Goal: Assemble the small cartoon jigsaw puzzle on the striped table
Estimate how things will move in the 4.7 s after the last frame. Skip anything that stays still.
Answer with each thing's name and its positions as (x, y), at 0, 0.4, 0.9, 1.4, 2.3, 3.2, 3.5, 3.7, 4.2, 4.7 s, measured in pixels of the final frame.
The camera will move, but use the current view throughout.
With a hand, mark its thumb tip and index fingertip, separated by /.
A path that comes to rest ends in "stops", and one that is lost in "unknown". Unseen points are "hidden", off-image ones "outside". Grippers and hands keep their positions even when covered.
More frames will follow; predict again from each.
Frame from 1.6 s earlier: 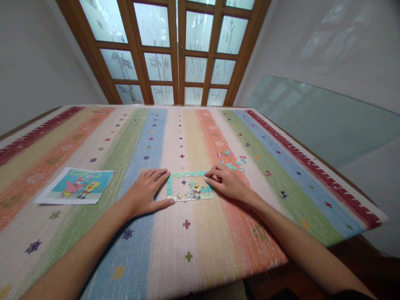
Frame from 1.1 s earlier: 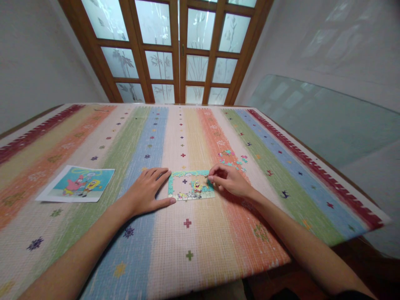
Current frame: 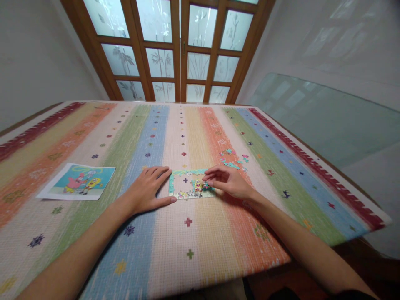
small pink and teal jigsaw piece: (204, 184) (204, 184) (201, 183) (190, 188) stops
right hand: (207, 185)/(205, 177) (206, 188)/(204, 180) (202, 183)/(200, 184) (192, 187)/(188, 189) (197, 191)/(191, 193) (208, 180)/(197, 179) (232, 159)/(226, 163) (248, 152)/(242, 158) (236, 164)/(235, 166) (237, 161)/(237, 164)

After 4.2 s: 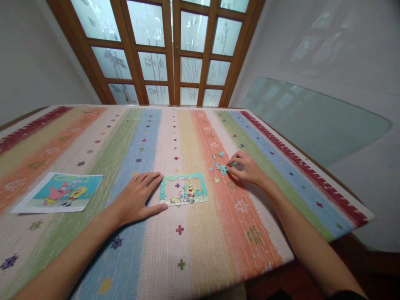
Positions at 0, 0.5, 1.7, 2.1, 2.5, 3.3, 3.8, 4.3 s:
small yellow jigsaw piece: (217, 180) (217, 180) (217, 180) (217, 180) (217, 180) (199, 186) (194, 187) (192, 188)
right hand: (228, 168)/(227, 169) (229, 164)/(229, 167) (225, 171)/(218, 171) (222, 174)/(219, 171) (223, 175)/(221, 175) (201, 186)/(201, 187) (197, 186)/(195, 188) (197, 185)/(195, 188)

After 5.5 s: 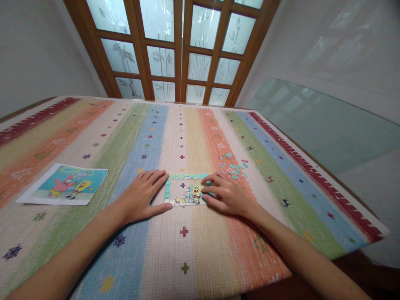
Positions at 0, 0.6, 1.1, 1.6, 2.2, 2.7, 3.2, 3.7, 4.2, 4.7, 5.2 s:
small pink patterned jigsaw piece: hidden hidden hidden (230, 172) (227, 175) (215, 180) (190, 184) (189, 190) (187, 190) stops
right hand: (204, 197)/(201, 196) (223, 177)/(220, 174) (228, 175)/(226, 173) (229, 175)/(229, 176) (229, 176)/(230, 178) (219, 179)/(214, 177) (193, 184)/(187, 185) (195, 197)/(189, 196) (190, 206)/(187, 197) (191, 203)/(184, 195) (190, 203)/(186, 194)

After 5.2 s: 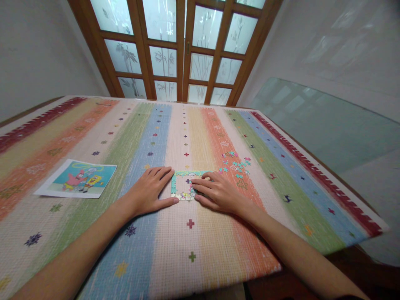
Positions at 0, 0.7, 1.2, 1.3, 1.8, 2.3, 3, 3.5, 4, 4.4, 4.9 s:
right hand: (196, 197)/(191, 189) (196, 197)/(190, 190) (194, 198)/(190, 192) (194, 198)/(190, 191) (195, 199)/(190, 192) (195, 198)/(189, 192) (199, 194)/(193, 189) (196, 199)/(190, 192) (195, 199)/(190, 191) (196, 197)/(191, 194) (246, 171)/(248, 173)

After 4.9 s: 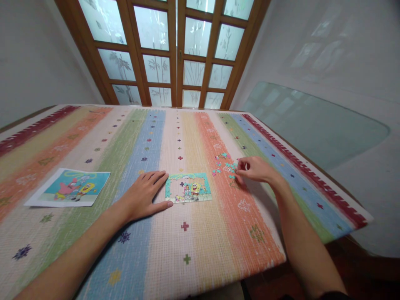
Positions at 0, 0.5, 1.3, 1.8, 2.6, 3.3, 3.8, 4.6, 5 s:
small teal patterned jigsaw piece: hidden (240, 171) (235, 165) (195, 180) (187, 178) (187, 180) stops
right hand: (239, 171)/(241, 173) (241, 174)/(241, 174) (232, 165)/(235, 165) (197, 181)/(194, 182) (190, 178)/(186, 177) (190, 184)/(186, 185) (186, 195)/(182, 189) (188, 196)/(183, 186) (188, 203)/(184, 185)

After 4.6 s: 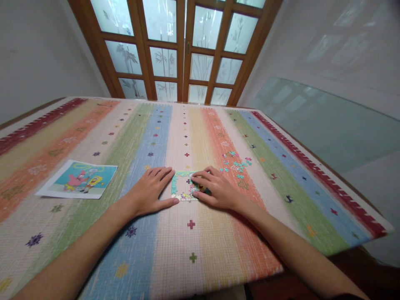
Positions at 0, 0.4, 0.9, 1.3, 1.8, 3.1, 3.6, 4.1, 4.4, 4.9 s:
small turquoise jigsaw piece: hidden hidden hidden hidden hidden (240, 167) (240, 167) (230, 166) (222, 172) (209, 175)
right hand: (194, 194)/(189, 183) (194, 201)/(190, 183) (194, 200)/(190, 178) (195, 199)/(191, 179) (220, 168)/(217, 170) (240, 171)/(239, 171) (240, 171)/(241, 170) (233, 169)/(229, 167) (223, 172)/(221, 171) (209, 175)/(210, 176)

